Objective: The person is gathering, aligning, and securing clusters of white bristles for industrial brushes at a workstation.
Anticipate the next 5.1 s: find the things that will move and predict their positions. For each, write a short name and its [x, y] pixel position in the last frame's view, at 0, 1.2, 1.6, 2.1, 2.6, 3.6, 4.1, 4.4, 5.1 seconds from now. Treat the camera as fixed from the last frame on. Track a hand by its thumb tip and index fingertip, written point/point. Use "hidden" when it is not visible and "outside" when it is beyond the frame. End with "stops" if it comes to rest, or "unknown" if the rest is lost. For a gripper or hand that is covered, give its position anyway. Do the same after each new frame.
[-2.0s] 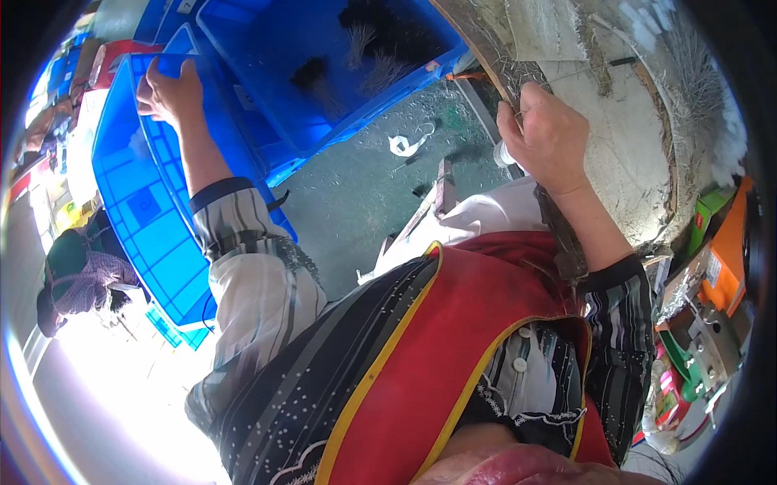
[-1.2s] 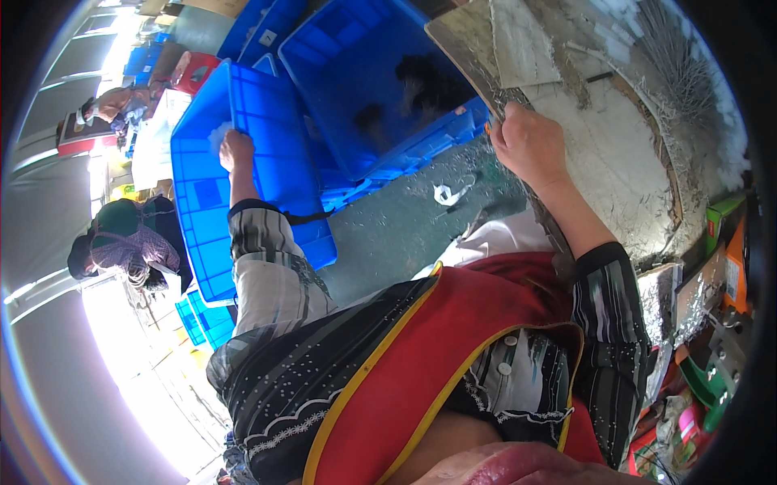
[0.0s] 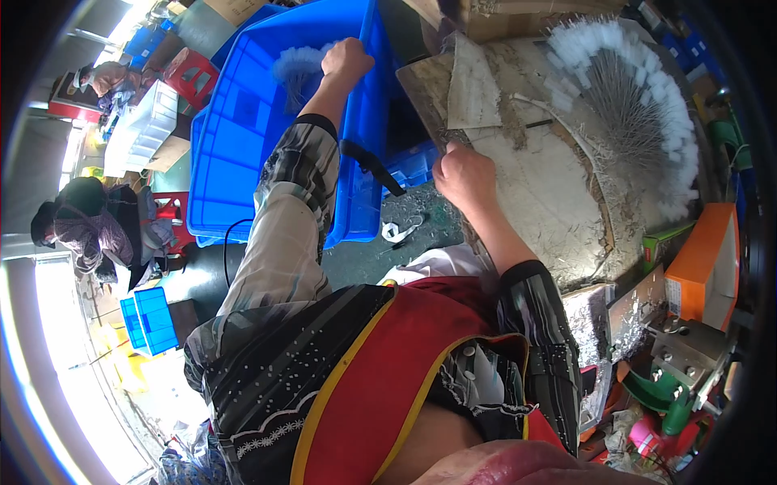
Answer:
large blue plastic bin: [289, 133] [329, 100] stops
large pile of white wire brushes: [629, 107] [629, 107] [629, 107] [646, 97] [644, 136] [617, 147] [625, 157] [622, 154] [625, 160]
left hand: [363, 58]/[357, 54] [574, 115]/[574, 122] [598, 93]/[594, 90] [622, 97]/[611, 83] [627, 144]/[611, 125] [590, 157]/[582, 133] [555, 125]/[551, 112] [542, 119]/[543, 110] [540, 122]/[537, 122]
right hand: [444, 159]/[452, 162] [588, 155]/[589, 164] [651, 168]/[648, 180] [648, 128]/[644, 130] [648, 172]/[645, 171] [616, 181]/[614, 178] [600, 142]/[603, 130] [590, 152]/[588, 146] [577, 155]/[576, 149]

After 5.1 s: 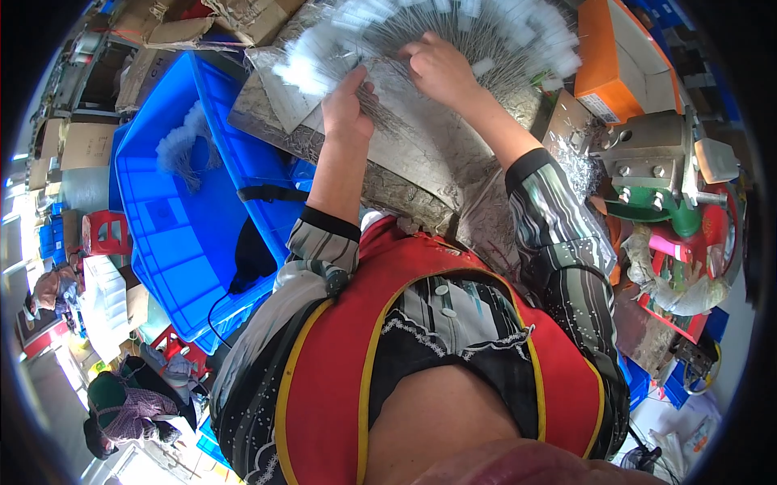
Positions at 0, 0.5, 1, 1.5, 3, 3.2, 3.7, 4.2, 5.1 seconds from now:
large pile of white wire brushes: [459, 36] [472, 39] [471, 53] stops
handful of white wire brushes: [330, 73] [330, 120] [352, 138] [358, 100] [363, 183] [345, 153] [374, 67] [425, 119] [397, 70]
left hand: [361, 68]/[360, 69] [371, 124]/[367, 124] [393, 139]/[385, 131] [387, 131]/[390, 118] [531, 178]/[521, 170] [489, 144]/[476, 139] [412, 112]/[403, 94] [432, 131]/[432, 114] [430, 122]/[425, 109]
right hand: [414, 67]/[411, 61] [396, 60]/[384, 55] [450, 115]/[476, 125] [419, 141]/[417, 131] [365, 129]/[391, 72] [372, 145]/[396, 105] [530, 94]/[523, 54] [459, 91]/[461, 57] [469, 116]/[470, 108]

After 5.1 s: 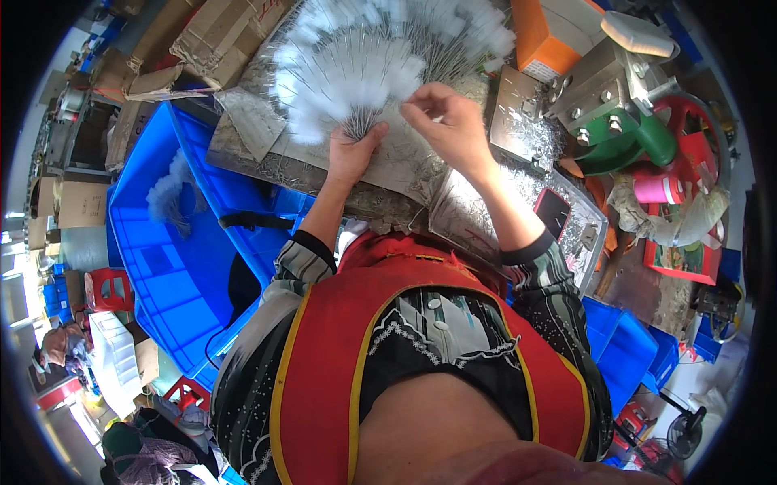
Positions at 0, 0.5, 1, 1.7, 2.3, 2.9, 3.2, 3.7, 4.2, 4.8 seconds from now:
handful of white wire brushes: [346, 85] [349, 86] [348, 83] [356, 75] [352, 159] [341, 158] [356, 162] [390, 171] [454, 127] [491, 132]
left hand: [385, 126]/[379, 116] [386, 126]/[379, 132] [385, 127]/[378, 114] [381, 115]/[379, 118] [321, 162]/[328, 175] [321, 133]/[327, 127] [364, 101]/[369, 93] [468, 87]/[471, 85] [439, 71]/[450, 64] [497, 95]/[498, 90]
right hand: [411, 105]/[413, 99] [404, 95]/[404, 81] [407, 80]/[413, 79] [424, 113]/[434, 77] [381, 166]/[386, 164] [370, 179]/[374, 169] [306, 155]/[349, 114] [368, 115]/[392, 109] [594, 216]/[590, 208] [647, 205]/[647, 204]

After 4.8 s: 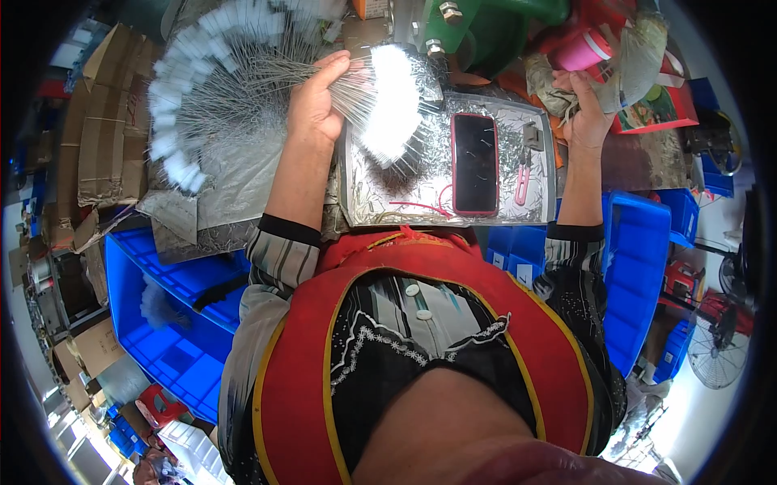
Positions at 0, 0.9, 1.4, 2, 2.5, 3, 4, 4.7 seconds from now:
left hand: [344, 60]/[345, 54] [343, 64]/[341, 58] [339, 66]/[337, 57] [339, 64]/[336, 57] [340, 61]/[335, 54] [342, 59]/[335, 51] [337, 56]/[331, 47] [340, 45]/[329, 38]
right hand: [574, 74]/[573, 73] [603, 67]/[601, 79] [598, 67]/[597, 82] [599, 66]/[595, 75] [600, 63]/[600, 77] [599, 65]/[599, 77] [599, 65]/[596, 74] [596, 66]/[594, 83]

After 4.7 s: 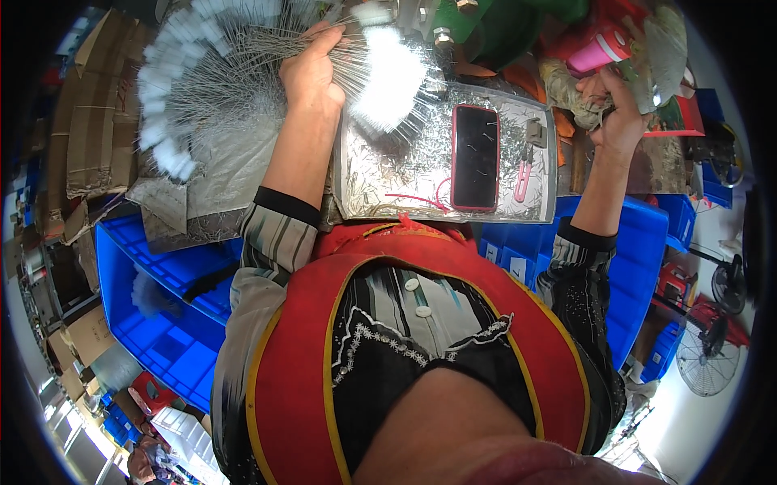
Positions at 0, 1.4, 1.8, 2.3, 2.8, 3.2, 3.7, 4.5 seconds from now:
left hand: [339, 30]/[328, 22] [344, 41]/[339, 35] [340, 40]/[335, 35] [341, 38]/[335, 34] [332, 49]/[334, 38] [334, 51]/[331, 40] [338, 48]/[334, 37] [337, 50]/[326, 35]
right hand: [609, 71]/[605, 87] [611, 70]/[606, 84] [593, 73]/[587, 86] [612, 70]/[609, 84] [613, 66]/[612, 82] [612, 72]/[606, 82] [602, 76]/[593, 86] [611, 70]/[608, 85]

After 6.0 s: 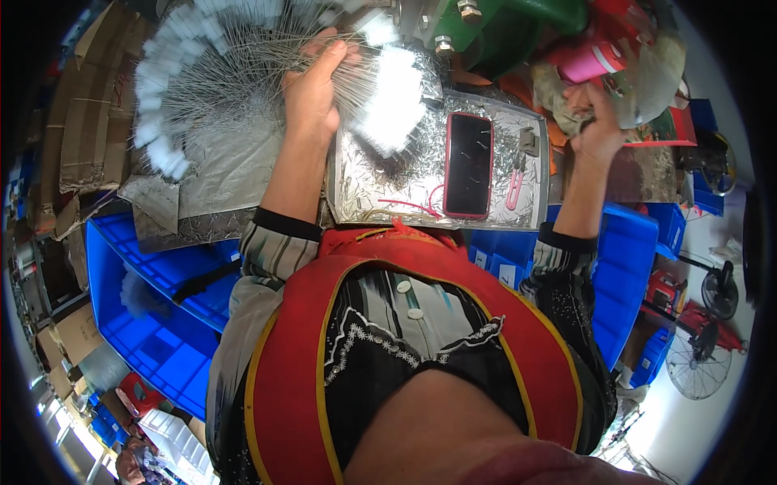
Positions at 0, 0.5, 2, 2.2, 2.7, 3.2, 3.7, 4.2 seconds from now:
left hand: [338, 45]/[328, 33] [324, 50]/[318, 43] [328, 52]/[331, 45] [329, 53]/[333, 45] [323, 51]/[329, 41] [330, 47]/[328, 37] [338, 43]/[324, 41] [330, 46]/[312, 39]
right hand: [590, 84]/[584, 94] [611, 81]/[602, 86] [609, 79]/[606, 97] [610, 79]/[608, 96] [590, 83]/[581, 87] [610, 79]/[606, 97] stops

